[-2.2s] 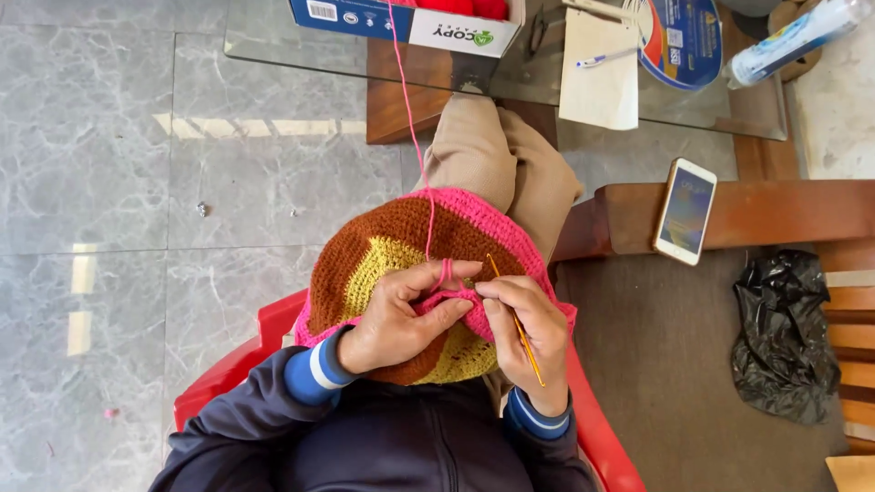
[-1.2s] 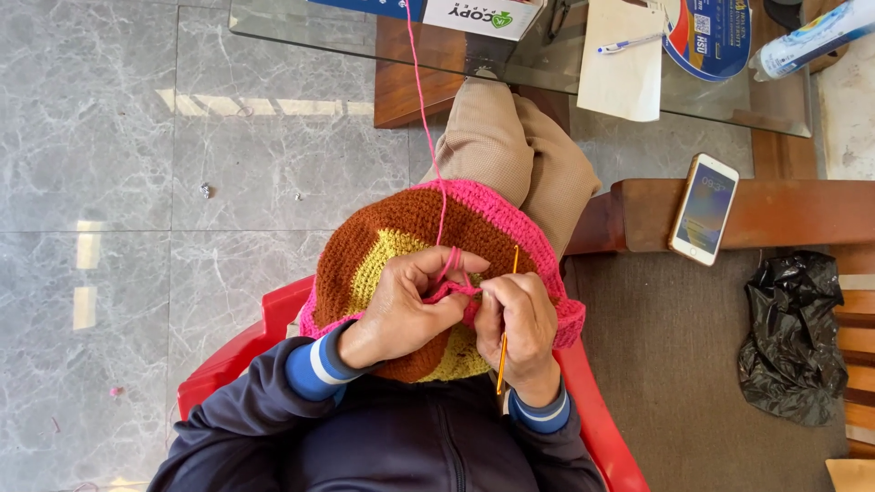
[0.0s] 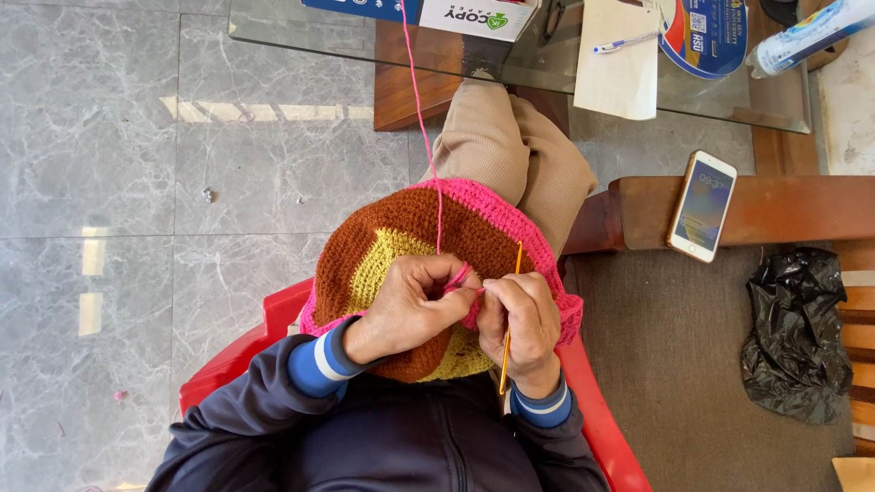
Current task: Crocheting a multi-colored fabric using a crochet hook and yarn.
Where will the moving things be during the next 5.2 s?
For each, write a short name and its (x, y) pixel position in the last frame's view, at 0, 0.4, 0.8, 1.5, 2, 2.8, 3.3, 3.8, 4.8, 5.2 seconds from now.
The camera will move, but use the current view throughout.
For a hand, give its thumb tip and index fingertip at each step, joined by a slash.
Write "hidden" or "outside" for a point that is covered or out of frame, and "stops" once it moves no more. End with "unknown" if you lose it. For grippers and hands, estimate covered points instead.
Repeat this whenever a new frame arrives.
orange metal crochet hook: (510, 318) (571, 312) (546, 316) (536, 322) (521, 326) (500, 321) (531, 325) (550, 332) (569, 283) (554, 292)
yellow, brown and pink crocheted fabric: (437, 277) (432, 278) (434, 278) (434, 278) (436, 278) (425, 280) (427, 282) (428, 282) (446, 255) (449, 260)
pink yarn strand: (428, 148) (427, 143) (426, 143) (426, 146) (426, 146) (407, 146) (406, 148) (409, 148) (456, 129) (450, 138)
left hand: (479, 292)/(485, 298) (460, 267)/(465, 269) (463, 269)/(466, 267) (465, 272)/(469, 271) (470, 281)/(475, 273) (467, 320)/(467, 234) (455, 309)/(474, 255) (447, 309)/(469, 270) (521, 298)/(544, 236) (526, 295)/(543, 237)
right hand: (490, 287)/(487, 282) (557, 302)/(543, 288) (552, 320)/(513, 295) (526, 317)/(501, 296) (503, 314)/(492, 294) (477, 302)/(480, 288) (537, 331)/(521, 309) (547, 326)/(534, 318) (561, 280)/(551, 270) (523, 285)/(525, 275)

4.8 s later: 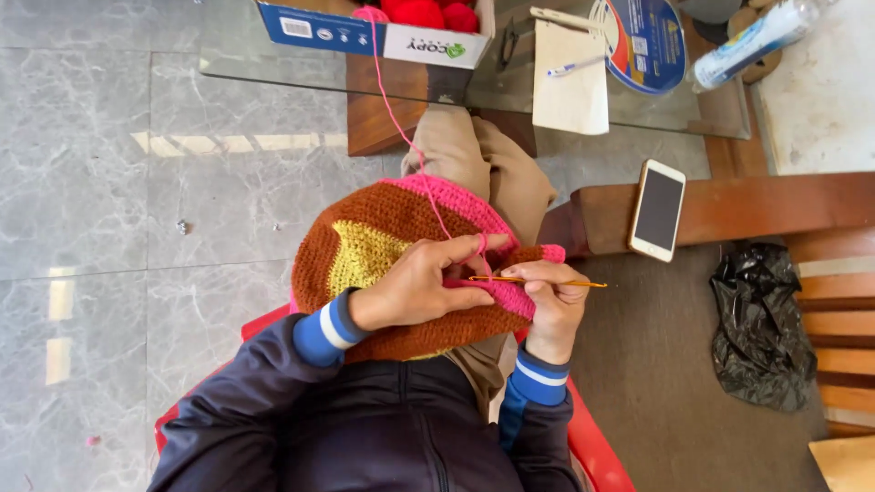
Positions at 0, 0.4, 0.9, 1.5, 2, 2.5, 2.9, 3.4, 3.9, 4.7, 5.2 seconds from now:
orange metal crochet hook: (536, 282) (521, 291) (522, 297) (496, 312) (509, 276) (523, 287) (519, 282) (499, 334) (522, 338) (478, 307) (532, 313)
yellow, brown and pink crocheted fabric: (417, 267) (419, 270) (416, 275) (416, 269) (392, 280) stops
pink yarn strand: (414, 148) (408, 156) (387, 149) (390, 154) (385, 156) (382, 156) (384, 155) (378, 156) (382, 155) (393, 156) (385, 156)
left hand: (491, 299)/(506, 239) (494, 295)/(503, 240) (425, 284)/(438, 220) (461, 305)/(440, 213) (438, 303)/(441, 240) (436, 302)/(442, 247) (439, 307)/(448, 249) (435, 294)/(444, 250) (438, 294)/(439, 274) (459, 309)/(418, 204) (448, 311)/(438, 215)
right hand: (528, 280)/(519, 271) (491, 287)/(493, 277) (512, 297)/(502, 291) (476, 295)/(476, 285) (520, 266)/(504, 263) (534, 281)/(518, 275) (537, 273)/(521, 270) (474, 321)/(470, 304) (512, 329)/(501, 325) (469, 310)/(469, 297) (544, 312)/(520, 311)

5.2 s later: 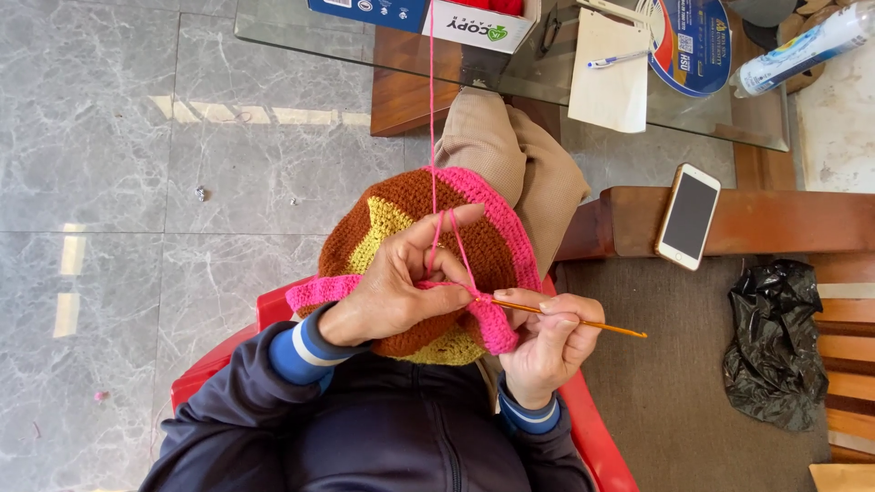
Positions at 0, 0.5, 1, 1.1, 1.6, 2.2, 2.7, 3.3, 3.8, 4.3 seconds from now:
orange metal crochet hook: (563, 317) (515, 314) (556, 355) (561, 354) (547, 349) (543, 352) (557, 338) (555, 347) (532, 318) (533, 287)
left hand: (478, 305)/(479, 205) (488, 310)/(482, 210) (464, 305)/(493, 243) (470, 309)/(497, 244) (451, 314)/(495, 263) (450, 306)/(488, 257) (481, 314)/(498, 241) (447, 312)/(490, 258) (493, 306)/(491, 215) (491, 306)/(496, 234)
right hand: (578, 318)/(550, 314) (500, 320)/(503, 299) (558, 356)/(551, 337) (556, 355)/(551, 336) (544, 350)/(535, 334) (539, 362)/(528, 337) (561, 347)/(544, 323) (559, 360)/(538, 335) (516, 312)/(506, 297) (551, 284)/(529, 280)

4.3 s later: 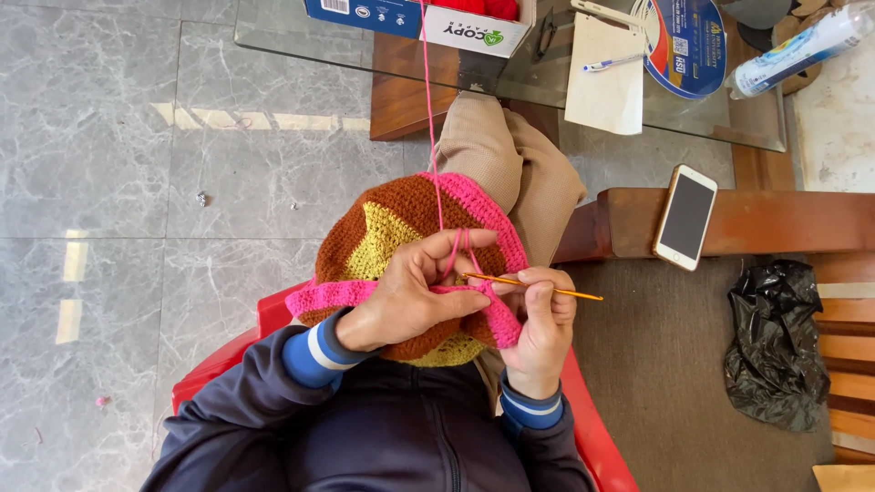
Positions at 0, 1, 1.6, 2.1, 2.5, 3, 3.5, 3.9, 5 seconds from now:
orange metal crochet hook: (533, 287) (576, 331) (544, 315) (572, 322) (559, 321) (532, 309) (557, 305) (562, 315) (512, 309)
left hand: (491, 305)/(495, 234) (485, 290)/(483, 287) (488, 285)/(489, 284) (483, 275)/(484, 277) (474, 264)/(476, 270) (480, 272)/(481, 279) (470, 264)/(471, 271) (477, 269)/(477, 272) (485, 299)/(473, 221)
right hand: (550, 284)/(529, 280) (588, 329)/(561, 314) (531, 307)/(520, 290) (566, 315)/(541, 305) (547, 315)/(531, 299) (525, 306)/(513, 291) (553, 302)/(533, 290) (559, 315)/(539, 299) (498, 299)/(501, 282)

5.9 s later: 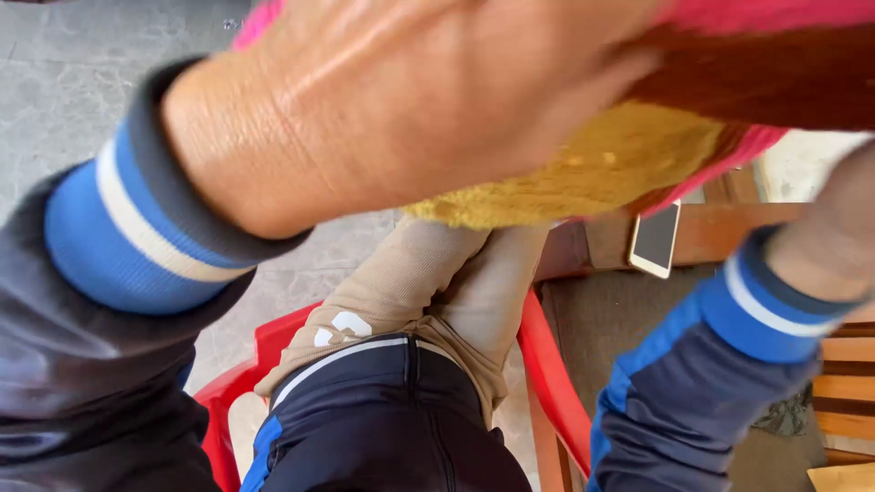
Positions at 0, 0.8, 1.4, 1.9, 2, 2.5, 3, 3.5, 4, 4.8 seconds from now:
orange metal crochet hook: hidden (556, 306) (541, 318) (544, 323) (543, 323) (538, 318) (532, 320) (531, 314) (539, 304) (532, 345)
yellow, brown and pink crocheted fabric: (602, 116) (463, 236) (467, 238) (467, 240) (468, 241) (463, 241) (459, 241) stops
pink yarn strand: hidden (423, 146) (423, 147) (420, 143) (420, 145) (414, 149) (420, 157) (417, 159) stops
right hand: (785, 158)/(781, 130) (545, 299)/(544, 287) (532, 315)/(533, 300) (535, 321)/(536, 307) (536, 320)/(536, 307) (527, 313)/(529, 300) (532, 318)/(520, 307) (534, 308)/(521, 297) (559, 302)/(537, 301) (535, 348)/(524, 329)

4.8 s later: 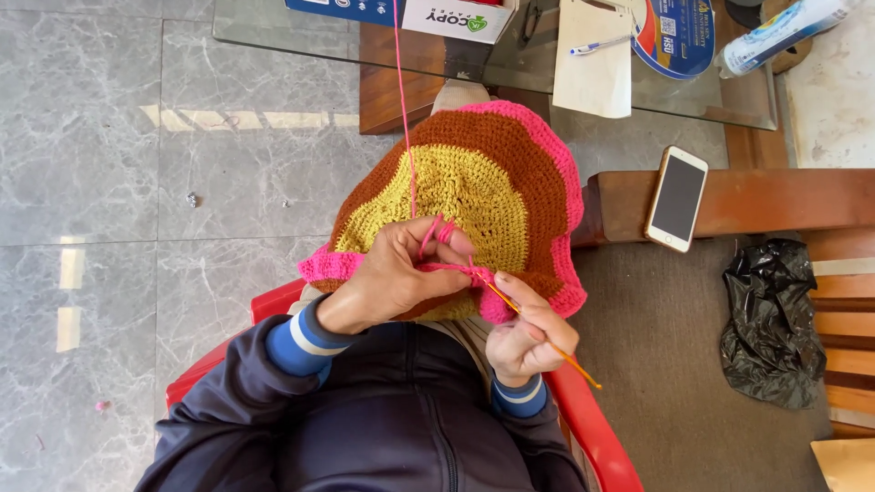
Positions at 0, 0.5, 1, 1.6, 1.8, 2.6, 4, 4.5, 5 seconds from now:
orange metal crochet hook: (537, 331) (513, 300) (533, 322) (506, 303) (502, 308) (542, 337) (533, 306) (560, 293) (546, 310)
left hand: (472, 283)/(475, 247) (488, 288)/(459, 195) (480, 299)/(453, 181) (489, 297)/(468, 204) (491, 299)/(476, 207) (472, 304)/(492, 225) (506, 292)/(487, 198) (468, 248)/(469, 185) (490, 326)/(484, 211)
right hand: (540, 335)/(529, 313) (499, 285)/(498, 275) (539, 324)/(525, 307) (496, 291)/(498, 281) (492, 308)/(496, 293) (544, 342)/(534, 320) (524, 298)/(514, 288) (568, 288)/(542, 288) (537, 296)/(525, 285)

